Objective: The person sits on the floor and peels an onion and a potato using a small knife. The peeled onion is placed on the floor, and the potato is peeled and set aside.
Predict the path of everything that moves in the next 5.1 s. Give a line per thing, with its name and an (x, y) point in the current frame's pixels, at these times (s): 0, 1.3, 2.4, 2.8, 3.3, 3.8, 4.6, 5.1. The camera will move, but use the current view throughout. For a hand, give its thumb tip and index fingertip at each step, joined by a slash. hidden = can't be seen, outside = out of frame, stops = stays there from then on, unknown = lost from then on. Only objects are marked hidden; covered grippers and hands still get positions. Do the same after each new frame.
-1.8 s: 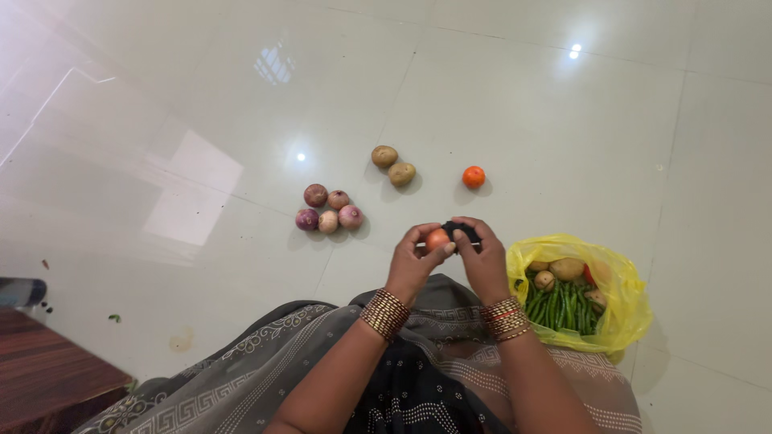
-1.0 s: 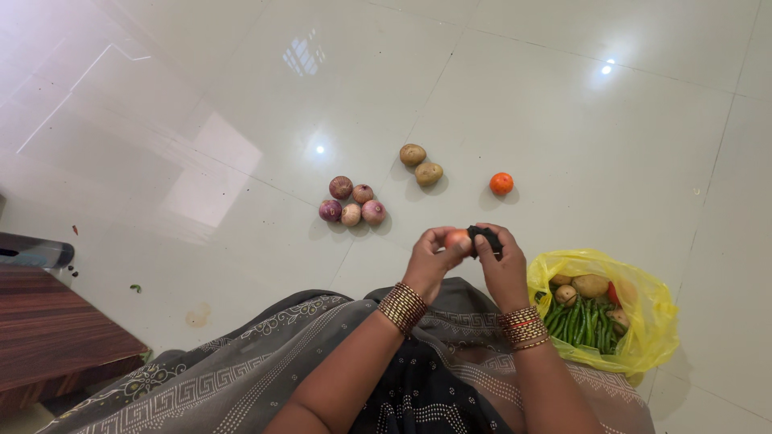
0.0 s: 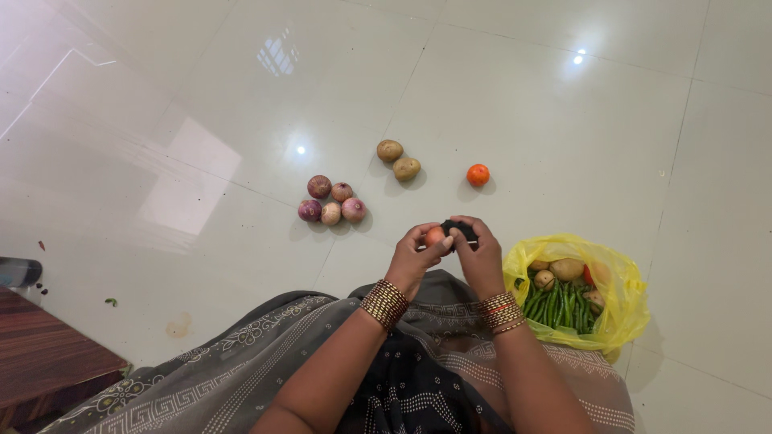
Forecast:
left hand: (447, 241)/(441, 228) (442, 235)/(440, 229) (440, 237)/(435, 229) (424, 228)/(427, 225) (436, 239)/(432, 230) (444, 247)/(438, 235) (426, 231)/(424, 230) (436, 240)/(434, 235)

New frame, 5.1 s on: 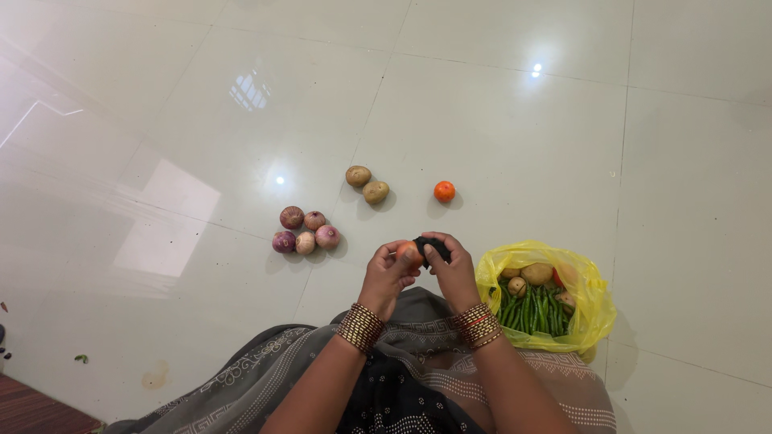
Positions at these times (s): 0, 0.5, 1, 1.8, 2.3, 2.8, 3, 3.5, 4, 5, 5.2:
left hand: (409, 250)/(409, 246) (419, 259)/(413, 244) (403, 245)/(407, 246) (418, 258)/(418, 242) (413, 256)/(407, 242) (411, 253)/(402, 240) (420, 262)/(413, 245) (411, 257)/(405, 238) (410, 254)/(402, 239) (420, 260)/(409, 242) (407, 251)/(399, 239)

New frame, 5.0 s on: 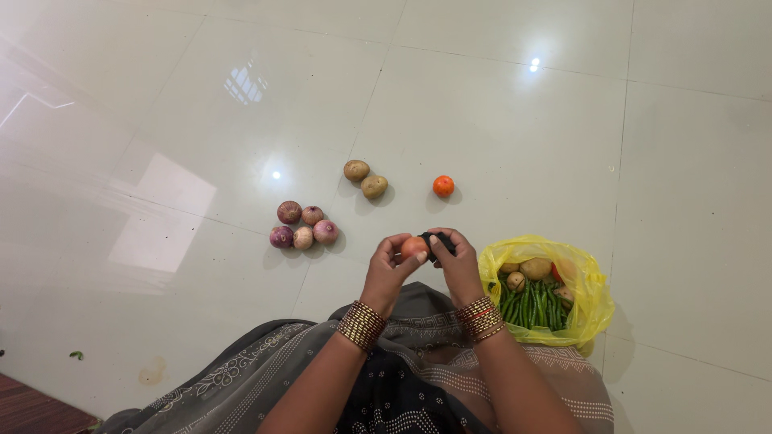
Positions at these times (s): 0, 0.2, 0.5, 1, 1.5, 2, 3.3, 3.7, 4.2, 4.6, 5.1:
orange-pink onion: (414, 248) (402, 245) (415, 252) (409, 248) (405, 246) (406, 246) (302, 226) (307, 223) (307, 223) (307, 222) (303, 228)
small black cloth: (439, 245) (432, 251) (437, 245) (436, 248) (433, 249) (434, 249) (434, 250) (431, 251) (430, 252) (430, 253) (423, 259)
left hand: (420, 257)/(410, 238) (407, 247)/(399, 235) (424, 262)/(417, 239) (421, 257)/(412, 235) (411, 250)/(406, 235) (409, 245)/(405, 234) (316, 228)/(292, 211) (317, 227)/(290, 205) (319, 228)/(295, 205) (320, 228)/(294, 205) (377, 218)/(354, 195)
right hand: (432, 239)/(428, 236) (421, 248)/(423, 241) (431, 242)/(430, 235) (426, 244)/(426, 237) (423, 246)/(424, 239) (424, 246)/(425, 238) (425, 247)/(424, 241) (422, 248)/(422, 242) (422, 248)/(422, 243) (421, 249)/(421, 244) (415, 259)/(415, 253)

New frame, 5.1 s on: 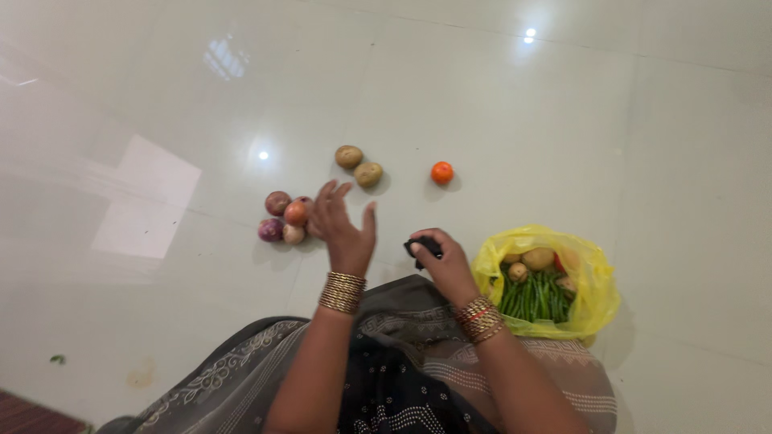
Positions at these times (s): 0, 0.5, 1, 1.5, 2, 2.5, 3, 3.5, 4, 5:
small black cloth: (423, 248) (399, 280) (397, 285) (420, 252) (407, 244) (386, 238) (363, 231) (353, 227) (378, 230) (359, 239)
large oval potato: (538, 258) (538, 258) (538, 258) (554, 261) (548, 252) (421, 215) (357, 228) (347, 230) (363, 242) (352, 247)
left hand: (374, 207)/(348, 183) (549, 293)/(548, 272) (524, 278)/(529, 268) (552, 269)/(548, 258) (543, 262)/(550, 243) (407, 203)/(424, 198) (345, 214)/(359, 217) (333, 220)/(349, 215) (351, 227)/(367, 231) (342, 228)/(357, 230)
right hand: (416, 249)/(416, 242) (391, 283)/(390, 277) (396, 277)/(390, 276) (429, 242)/(419, 243) (414, 233)/(406, 234) (398, 248)/(396, 239) (361, 235)/(360, 219) (349, 233)/(347, 217) (372, 226)/(372, 219) (352, 237)/(353, 227)

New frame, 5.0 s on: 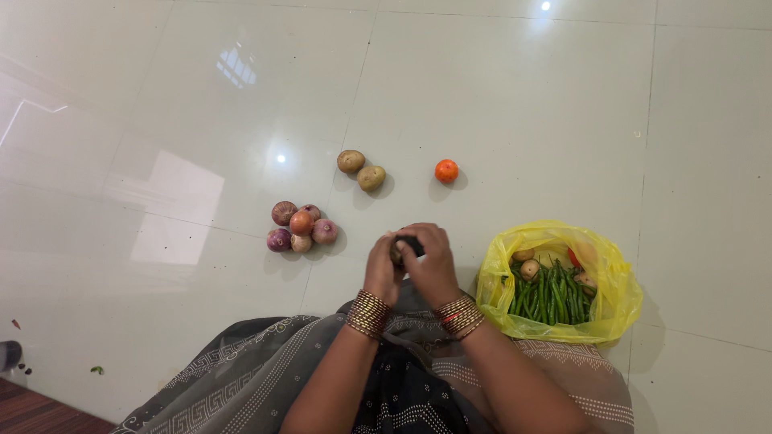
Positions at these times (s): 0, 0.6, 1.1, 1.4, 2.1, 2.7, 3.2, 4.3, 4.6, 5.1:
small black cloth: (409, 246) (402, 249) (392, 245) (417, 236) (418, 238) (420, 234) (405, 242) (404, 241) (414, 238) (398, 249)
large oval potato: (398, 252) (394, 251) (386, 251) (404, 250) (403, 253) (408, 251) (390, 243) (391, 242) (403, 249) (386, 238)
left hand: (387, 234)/(402, 235) (381, 231)/(399, 236) (368, 229)/(393, 234) (390, 230)/(408, 238) (391, 231)/(406, 239) (394, 233)/(408, 240) (377, 228)/(390, 230) (372, 228)/(393, 231) (389, 231)/(403, 237) (369, 226)/(388, 228)
right hand: (401, 245)/(402, 234) (395, 252)/(397, 239) (392, 257)/(387, 234) (414, 238)/(411, 223) (411, 238)/(411, 227) (415, 234)/(414, 224) (399, 250)/(398, 237) (397, 248)/(397, 234) (408, 239)/(408, 227) (392, 257)/(392, 241)

